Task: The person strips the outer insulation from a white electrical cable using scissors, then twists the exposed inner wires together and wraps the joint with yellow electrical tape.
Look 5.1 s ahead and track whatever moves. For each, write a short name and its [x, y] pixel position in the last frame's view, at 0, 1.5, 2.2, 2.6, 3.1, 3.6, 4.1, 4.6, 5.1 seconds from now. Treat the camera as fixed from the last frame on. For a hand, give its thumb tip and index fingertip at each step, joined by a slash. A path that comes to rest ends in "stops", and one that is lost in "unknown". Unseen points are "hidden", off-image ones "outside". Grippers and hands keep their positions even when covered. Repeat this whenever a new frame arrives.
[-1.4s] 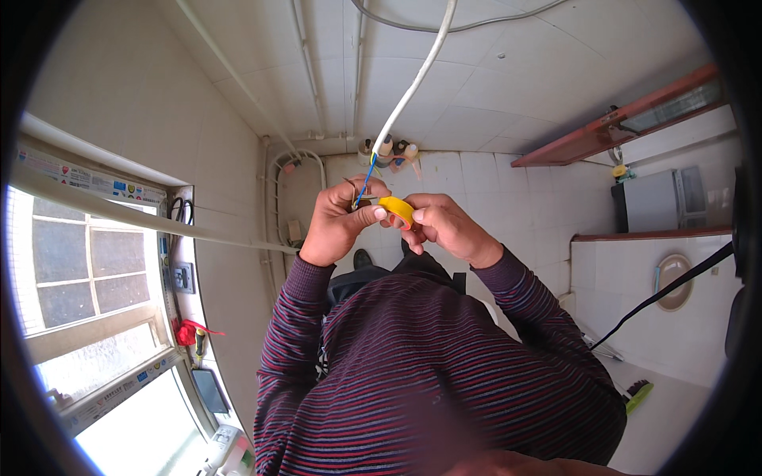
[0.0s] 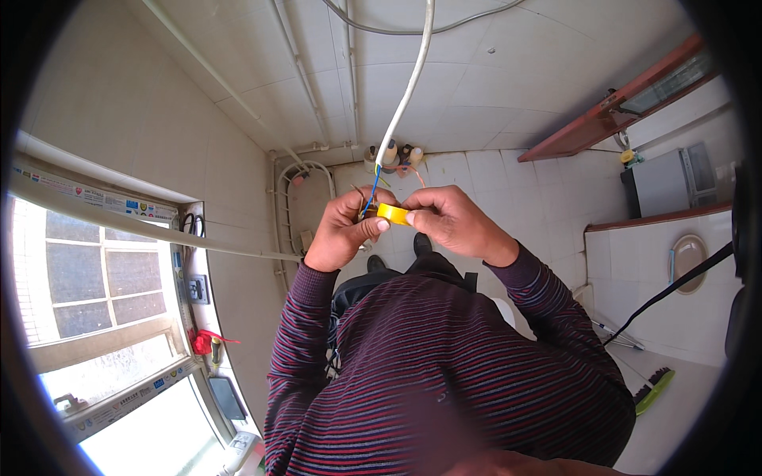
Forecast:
yellow electrical tape roll: [393, 214] [380, 192] [397, 212] [393, 199] [397, 204] [386, 189] [347, 196] [326, 192] [337, 202]
white electrical cable: [408, 93] [417, 100] [409, 93] [410, 89] [411, 89] [408, 83] [376, 55] [384, 33] [389, 34]
left hand: [390, 223]/[392, 205] [391, 215]/[387, 207] [398, 231]/[388, 214] [402, 218]/[391, 208] [379, 213]/[378, 214] [357, 207]/[360, 205] [308, 201]/[317, 192] [319, 202]/[321, 184] [322, 201]/[324, 201]
right hand: [409, 219]/[406, 223] [405, 208]/[412, 205] [431, 202]/[434, 204] [408, 208]/[416, 197] [432, 181]/[430, 190] [392, 195]/[385, 197] [359, 209]/[365, 199] [341, 203]/[341, 194] [347, 212]/[360, 208]

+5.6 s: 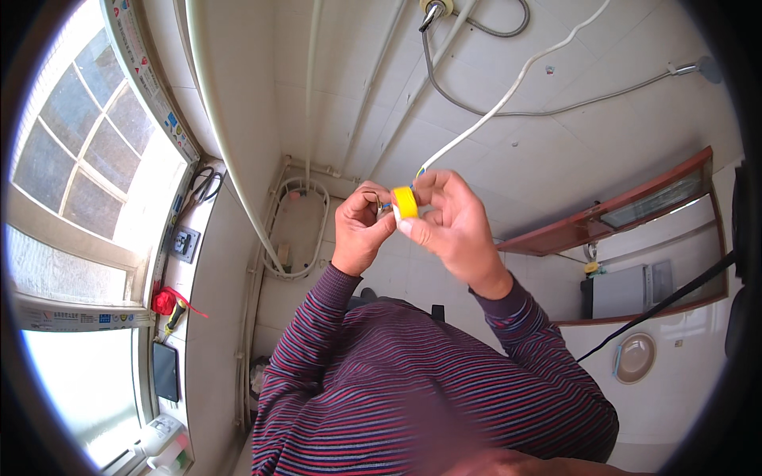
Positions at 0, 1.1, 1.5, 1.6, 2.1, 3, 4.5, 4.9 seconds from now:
yellow electrical tape roll: [405, 203] [371, 169] [389, 181] [390, 184] [410, 209] [397, 184] [394, 187] [408, 208]
white electrical cable: [494, 109] [469, 103] [472, 106] [473, 105] [480, 122] [486, 124] [480, 123] [486, 131]
left hand: [398, 212]/[390, 201] [369, 190]/[368, 196] [373, 190]/[371, 187] [373, 192]/[371, 191] [389, 201]/[388, 205] [396, 215]/[397, 216] stops
right hand: [406, 218]/[417, 183] [381, 191]/[379, 170] [389, 198]/[388, 184] [389, 199]/[386, 186] [415, 217]/[398, 215] [398, 195]/[410, 198] [392, 191]/[398, 177] [410, 219]/[403, 209]

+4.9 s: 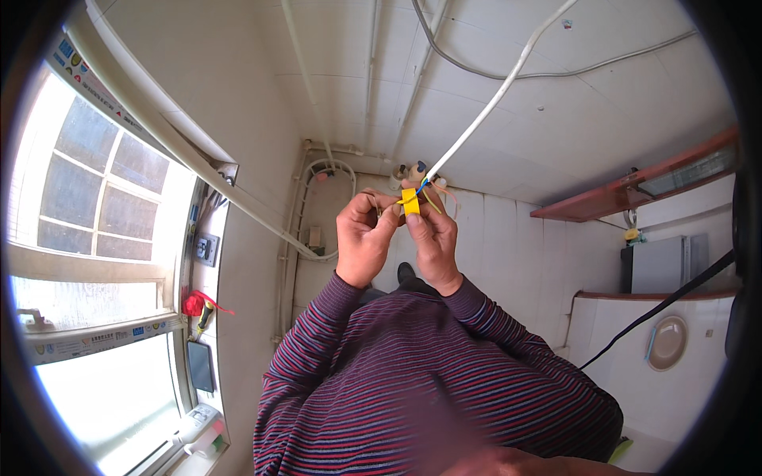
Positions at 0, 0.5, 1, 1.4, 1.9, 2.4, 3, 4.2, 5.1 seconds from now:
yellow electrical tape roll: [410, 201] [384, 193] [406, 180] [415, 205] [394, 211] [408, 203] [413, 219] [413, 213] [404, 189]
white electrical cable: [491, 106] [480, 103] [504, 95] [496, 101] [505, 90] [528, 54] [529, 45] [530, 40] [484, 97]
right hand: [410, 214]/[405, 202] [397, 235]/[408, 215] [404, 195]/[411, 177] [414, 218]/[408, 207] [401, 238]/[414, 214] [411, 217]/[411, 199] [411, 234]/[415, 217] [408, 224]/[406, 217] [419, 214]/[420, 177]

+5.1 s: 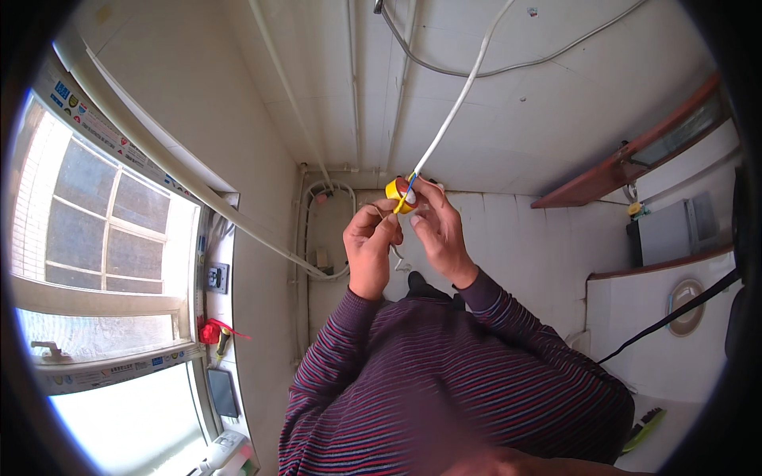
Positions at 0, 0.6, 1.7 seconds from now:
yellow electrical tape roll: [400, 194] [422, 214] [413, 204]
white electrical cable: [462, 95] [470, 112] [474, 101]
left hand: [391, 216]/[394, 213] [397, 216]/[397, 215] [392, 200]/[390, 222]
right hand: [417, 216]/[413, 181] [431, 212]/[417, 220] [407, 220]/[395, 178]

